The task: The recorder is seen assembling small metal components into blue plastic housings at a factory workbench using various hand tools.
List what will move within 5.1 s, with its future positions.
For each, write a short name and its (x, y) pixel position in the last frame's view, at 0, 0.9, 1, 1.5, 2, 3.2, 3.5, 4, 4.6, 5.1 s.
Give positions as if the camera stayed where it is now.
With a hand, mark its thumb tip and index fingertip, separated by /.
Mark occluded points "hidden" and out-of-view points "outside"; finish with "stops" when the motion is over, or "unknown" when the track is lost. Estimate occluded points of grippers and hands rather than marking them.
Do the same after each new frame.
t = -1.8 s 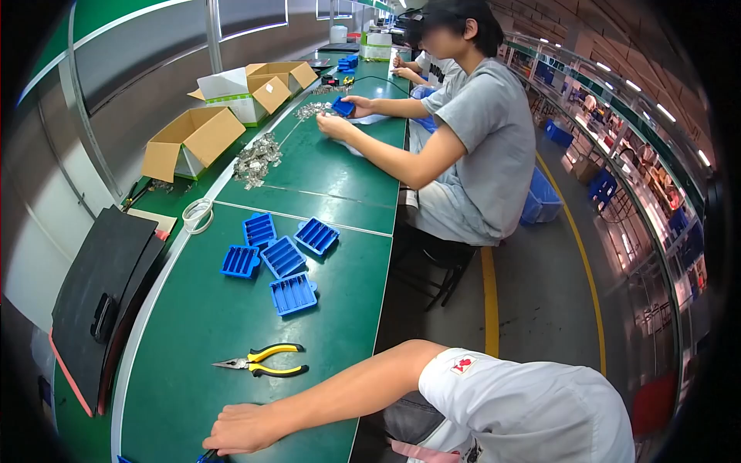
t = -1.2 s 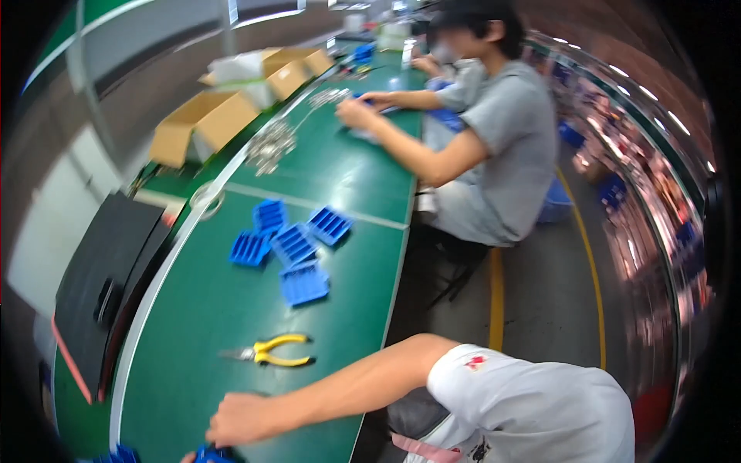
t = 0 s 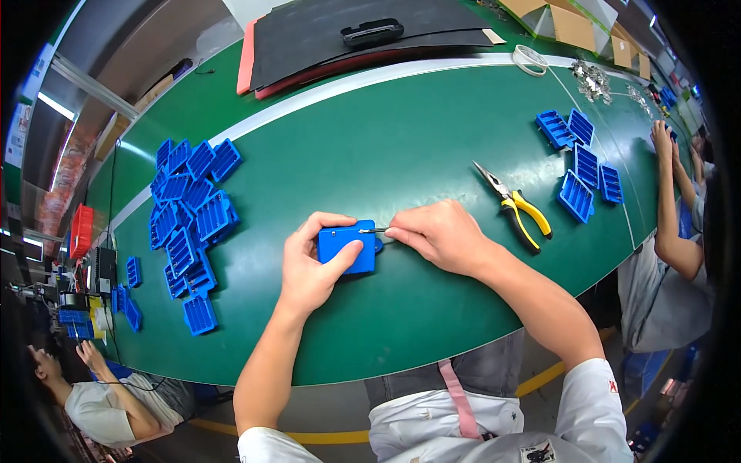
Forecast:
metal tweezers: (383, 229) (442, 207) (454, 207) (509, 206) (562, 206) stops
left hand: (361, 247)/(351, 225) (336, 234)/(326, 220) (330, 243)/(323, 230) (340, 236)/(332, 227) (333, 246)/(333, 241) (323, 275)/(317, 275) (332, 265)/(332, 255) (334, 248)/(325, 239) (329, 245)/(321, 231) (322, 244)/(321, 225)
right hand: (392, 234)/(408, 232) (387, 228)/(398, 218) (382, 215)/(394, 204) (340, 268)/(342, 236) (333, 273)/(344, 247) (331, 278)/(338, 251) (339, 269)/(339, 245) (337, 275)/(340, 252) (340, 272)/(337, 247) (340, 250)/(343, 226)

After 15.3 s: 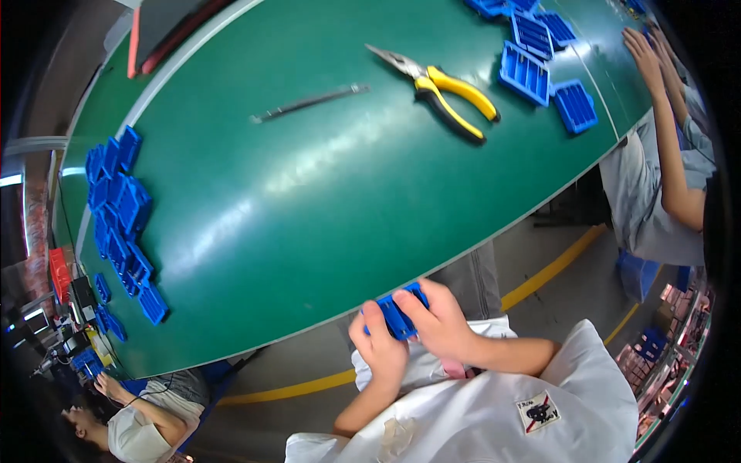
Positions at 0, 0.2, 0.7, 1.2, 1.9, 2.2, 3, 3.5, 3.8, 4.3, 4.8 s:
blue plastic battery housing: (396, 313) (396, 317) (169, 345) hidden hidden hidden hidden (117, 309) stops
blue plastic battery housing: (526, 73) (526, 73) (526, 73) (526, 73) (526, 73) (526, 73) (405, 102) (328, 64) (313, 104) (314, 132) (320, 164)
yellow-handled needle-nose pliers: (434, 86) (434, 86) (434, 86) (434, 86) (469, 117) (534, 211) (512, 216) (504, 227) (473, 227) (478, 222) (470, 248)
left hand: (363, 309)/(380, 305) (372, 302)/(387, 304) (154, 348)/(158, 342) (112, 301)/(101, 308) (366, 141)/(373, 110) (482, 108)/(501, 69) (392, 123)/(388, 93) (375, 106)/(385, 47) (367, 145)/(374, 74) (349, 168)/(376, 120) (354, 197)/(373, 156)
right hand: (397, 296)/(389, 300) (402, 290)/(395, 297) (489, 236)/(489, 235) (452, 259)/(467, 239) (443, 132)/(456, 133) (506, 218)/(489, 211) (485, 222)/(463, 238) (479, 253)/(475, 226) (464, 252)/(460, 219) (472, 252)/(476, 228) (463, 269)/(474, 259)

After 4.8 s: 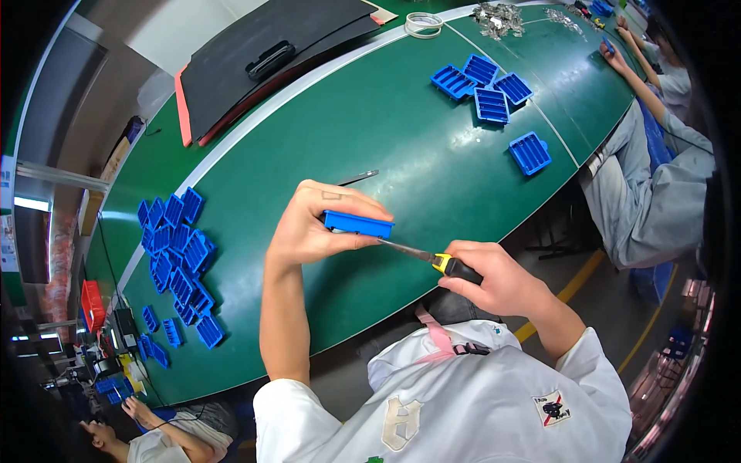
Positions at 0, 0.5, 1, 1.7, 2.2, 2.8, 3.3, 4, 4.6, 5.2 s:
blue plastic battery housing: (358, 225) (358, 216) (366, 222) (370, 229) (379, 220) (383, 225) (382, 223) (357, 233) (417, 328) (417, 320)
yellow-handled needle-nose pliers: (443, 264) (439, 257) (433, 253) (434, 259) (421, 260) (420, 255) (418, 257) (468, 177) stops
left hand: (375, 242)/(384, 218) (381, 233)/(382, 205) (376, 240)/(388, 210) (380, 247)/(392, 220) (395, 241)/(396, 214) (395, 241)/(400, 216) (396, 243)/(401, 219) (356, 229)/(343, 193) (412, 335)/(405, 310) (412, 331)/(408, 315)
right hand: (445, 280)/(453, 274) (446, 280)/(446, 269) (443, 276)/(451, 268) (441, 282)/(455, 274) (427, 282)/(433, 277) (423, 276)/(439, 274) (422, 279)/(439, 272) (466, 206)/(472, 176) (435, 320)/(427, 305) (434, 324)/(428, 306)

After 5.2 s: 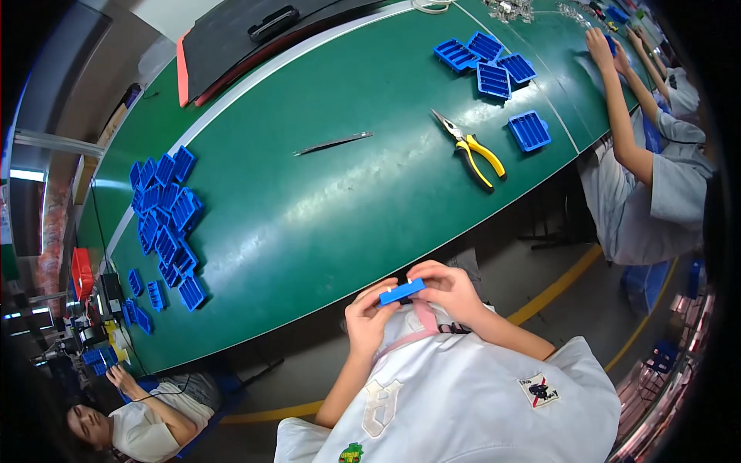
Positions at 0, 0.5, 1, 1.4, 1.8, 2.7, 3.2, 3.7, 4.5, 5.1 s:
blue plastic battery housing: (402, 291) (394, 281) (396, 285) (392, 295) (398, 291) (397, 297) (364, 291) (367, 273) (397, 289) (400, 295)
left hand: (397, 303)/(394, 286) (390, 292)/(377, 278) (388, 287)/(380, 270) (379, 296)/(385, 290) (383, 288)/(395, 285) (380, 291)/(392, 302) (372, 299)/(369, 290) (377, 282)/(373, 275) (388, 289)/(376, 274) (381, 299)/(393, 288)
right hand: (419, 297)/(414, 277) (399, 282)/(391, 270) (394, 285)/(394, 279) (400, 294)/(389, 285) (400, 281)/(391, 281) (397, 284)/(391, 285) (415, 288)/(403, 268) (366, 272)/(363, 269) (391, 296)/(390, 277) (398, 288)/(390, 287)

